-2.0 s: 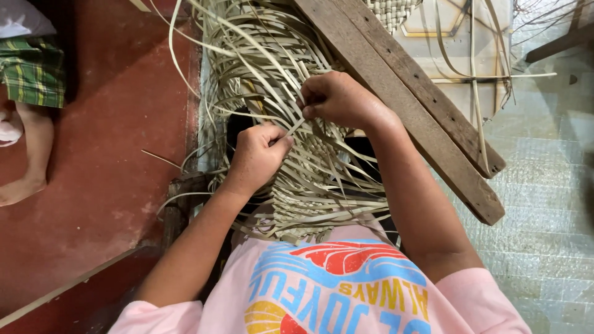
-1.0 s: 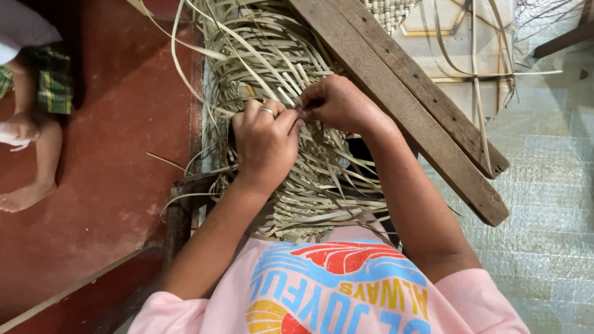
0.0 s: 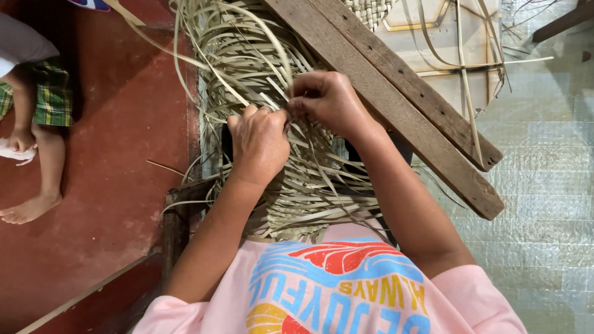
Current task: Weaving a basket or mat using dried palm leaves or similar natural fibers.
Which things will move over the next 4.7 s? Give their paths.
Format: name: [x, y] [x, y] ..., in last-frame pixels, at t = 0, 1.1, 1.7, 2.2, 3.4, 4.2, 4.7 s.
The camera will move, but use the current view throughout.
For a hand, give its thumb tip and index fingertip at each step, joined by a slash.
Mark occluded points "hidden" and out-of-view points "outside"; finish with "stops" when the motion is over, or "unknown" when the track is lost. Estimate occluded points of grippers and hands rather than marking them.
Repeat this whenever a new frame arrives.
left hand: [285, 127]/[284, 128] [294, 127]/[289, 127] [292, 121]/[287, 128] [293, 122]/[288, 126] [291, 127]/[296, 126] [298, 125]/[297, 127] [300, 124]/[292, 130]
right hand: [286, 110]/[289, 101] [290, 107]/[286, 111] [306, 97]/[305, 91] [306, 132]/[309, 120] [308, 144]/[307, 135] [310, 144]/[312, 135] [314, 141]/[315, 130]

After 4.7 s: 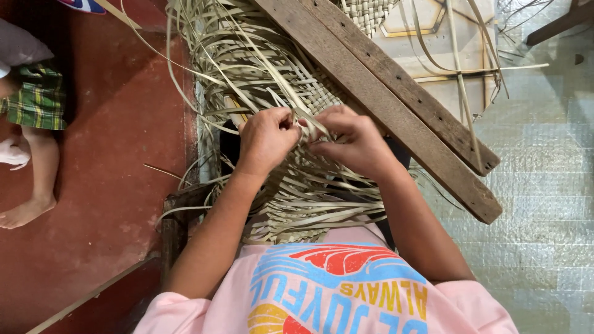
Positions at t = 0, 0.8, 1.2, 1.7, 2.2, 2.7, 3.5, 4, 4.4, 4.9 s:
left hand: [298, 132]/[290, 138] [295, 127]/[291, 127] [296, 127]/[293, 127] [297, 125]/[296, 121] [296, 126]/[296, 127] [298, 128]/[294, 133] [302, 121]/[298, 123] [305, 119]/[296, 121] [304, 120]/[298, 118] [301, 122]/[298, 129]
right hand: [312, 149]/[313, 138] [303, 130]/[310, 127] [305, 136]/[315, 134] [314, 100]/[322, 86] [310, 115]/[307, 114] [287, 107]/[285, 97] [308, 112]/[314, 97] [313, 127]/[321, 127] [305, 107]/[296, 91] [273, 76]/[286, 77]

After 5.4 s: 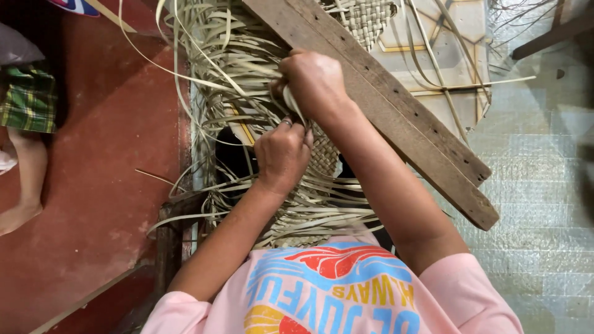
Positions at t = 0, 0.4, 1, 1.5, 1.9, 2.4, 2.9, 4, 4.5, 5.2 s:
woven palm leaf mat with loose strands: [318, 148] [320, 141] [320, 148] [320, 148] [315, 149] [315, 138] [320, 133] [321, 137] [305, 130] [334, 125]
long wooden plank: [373, 111] [373, 111] [373, 111] [373, 111] [373, 111] [373, 111] [368, 101] [395, 90] stops
wooden plank with nail holes: [394, 91] [394, 91] [394, 91] [394, 91] [394, 91] [394, 91] [404, 98] [413, 85] stops
left hand: [310, 130]/[302, 136] [307, 128]/[303, 136] [305, 132]/[301, 135] [316, 121]/[309, 137] [312, 123]/[309, 134] [314, 121]/[305, 131] [316, 123]/[310, 128] [317, 112]/[313, 114] [311, 6]/[315, 5] [278, 39]/[270, 7]
right hand: [276, 85]/[283, 80] [324, 69]/[320, 71] [311, 112]/[313, 109] [318, 136]/[320, 95] [341, 141]/[332, 135] [548, 79]/[551, 81] [326, 94]/[339, 37] [377, 176]/[379, 155] [312, 149]/[317, 116] outside

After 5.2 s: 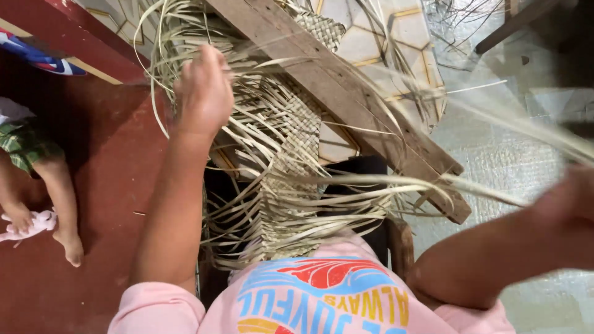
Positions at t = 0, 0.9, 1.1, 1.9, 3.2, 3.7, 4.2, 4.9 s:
woven palm leaf mat with loose strands: [292, 144] [281, 156] [285, 157] [277, 144] [280, 135] [290, 145] [293, 145] [257, 160]
left hand: [233, 78]/[222, 52] [87, 10]/[22, 9] unknown
right hand: [592, 192]/[567, 212] [593, 144]/[580, 132] [344, 124]/[349, 106] [412, 193]/[415, 182] [362, 71]/[345, 72] [558, 95]/[543, 93] [534, 164]/[544, 153] [404, 288]/[368, 280]

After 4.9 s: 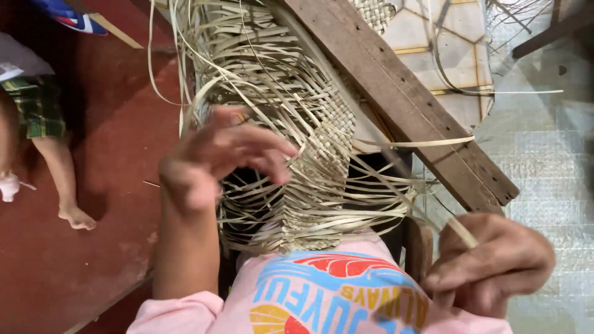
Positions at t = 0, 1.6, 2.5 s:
woven palm leaf mat with loose strands: [314, 139] [316, 147] [293, 145]
left hand: [208, 193]/[236, 106] [292, 166]/[307, 156] [304, 163]/[288, 172]
right hand: [481, 297]/[430, 282] [507, 197]/[504, 189] [296, 138]/[303, 126]

